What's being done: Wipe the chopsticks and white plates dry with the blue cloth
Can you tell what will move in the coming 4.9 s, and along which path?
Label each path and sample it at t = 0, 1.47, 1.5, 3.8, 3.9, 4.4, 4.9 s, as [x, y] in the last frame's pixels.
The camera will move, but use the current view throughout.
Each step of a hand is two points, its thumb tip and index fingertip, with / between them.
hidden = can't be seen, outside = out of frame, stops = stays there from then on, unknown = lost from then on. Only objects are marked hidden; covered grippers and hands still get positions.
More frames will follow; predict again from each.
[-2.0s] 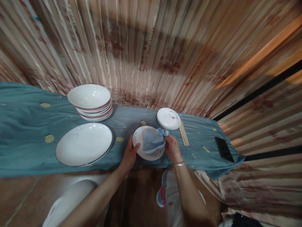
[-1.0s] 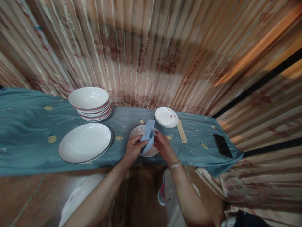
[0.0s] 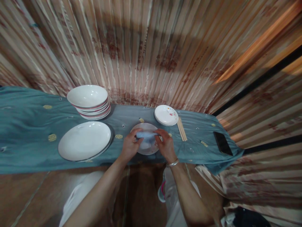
blue cloth: [146, 136] [145, 130] [144, 130] [157, 138] [157, 136] [150, 129] [143, 126]
left hand: [143, 138]/[143, 130] [134, 145]/[133, 134] stops
right hand: [156, 136]/[153, 133] [148, 132]/[147, 125] [147, 132]/[146, 125] [158, 141]/[154, 144] [158, 139]/[154, 142] [153, 131]/[148, 129] [140, 135]/[137, 128]

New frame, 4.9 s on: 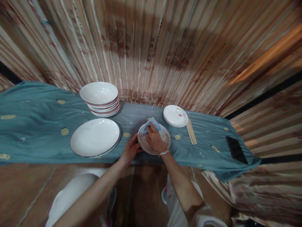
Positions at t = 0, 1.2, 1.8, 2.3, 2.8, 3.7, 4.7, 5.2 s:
blue cloth: [151, 125] [158, 145] [153, 132] [146, 134] [151, 149] [163, 135] [149, 126] [139, 133]
right hand: [148, 134]/[145, 127] [159, 145]/[159, 148] [156, 136]/[152, 132] [148, 140]/[142, 136] [155, 151]/[147, 153] [166, 140]/[161, 136] [151, 134]/[146, 123] [143, 141]/[136, 132]

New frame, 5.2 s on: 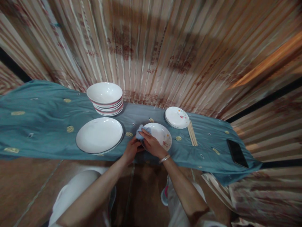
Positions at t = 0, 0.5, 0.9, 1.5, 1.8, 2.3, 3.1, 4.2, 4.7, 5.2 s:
blue cloth: [142, 132] [144, 149] [155, 153] [164, 147] [167, 138] [161, 130] [144, 129] [152, 151] [162, 148] [166, 142]
right hand: [145, 140]/[138, 132] [150, 152]/[140, 148] [160, 155]/[152, 156] [166, 146]/[164, 151] [165, 142]/[161, 143] [159, 137]/[155, 129] [143, 138]/[139, 129] [158, 157]/[150, 158] [167, 154]/[162, 158] [171, 148]/[168, 152]

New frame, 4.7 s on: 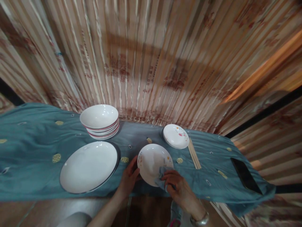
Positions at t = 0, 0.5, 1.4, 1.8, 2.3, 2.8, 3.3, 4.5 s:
blue cloth: [163, 177] [167, 168] [167, 159] [163, 153] [159, 148] [148, 146] [140, 153] [155, 175]
right hand: [169, 185]/[164, 192] [174, 176]/[170, 181] [171, 162]/[166, 157] [168, 159]/[163, 152] [163, 156]/[158, 148] [150, 157]/[145, 146] [142, 164]/[137, 154] [158, 180]/[152, 185]

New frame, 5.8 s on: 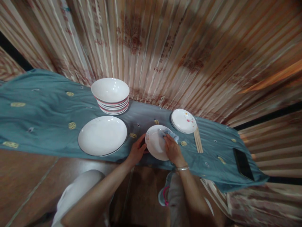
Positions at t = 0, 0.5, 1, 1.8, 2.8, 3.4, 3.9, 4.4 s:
blue cloth: [170, 136] [167, 133] [158, 134] [156, 144] [171, 144] [172, 134] [168, 130] [163, 128]
right hand: [166, 142]/[162, 137] [161, 141]/[157, 133] [154, 142]/[149, 135] [159, 154]/[150, 152] [171, 150]/[167, 153] [170, 143]/[166, 137] [166, 139]/[162, 132] [160, 138]/[158, 129]

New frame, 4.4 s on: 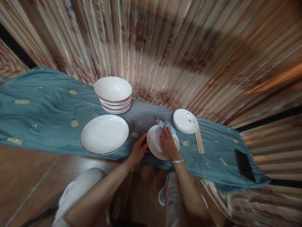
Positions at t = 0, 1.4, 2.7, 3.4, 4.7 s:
blue cloth: [165, 128] [150, 138] [168, 149] [168, 137] [156, 129]
right hand: [162, 138]/[159, 128] [153, 148]/[146, 140] [170, 150]/[167, 156] [169, 142]/[164, 137] [153, 138]/[151, 129]

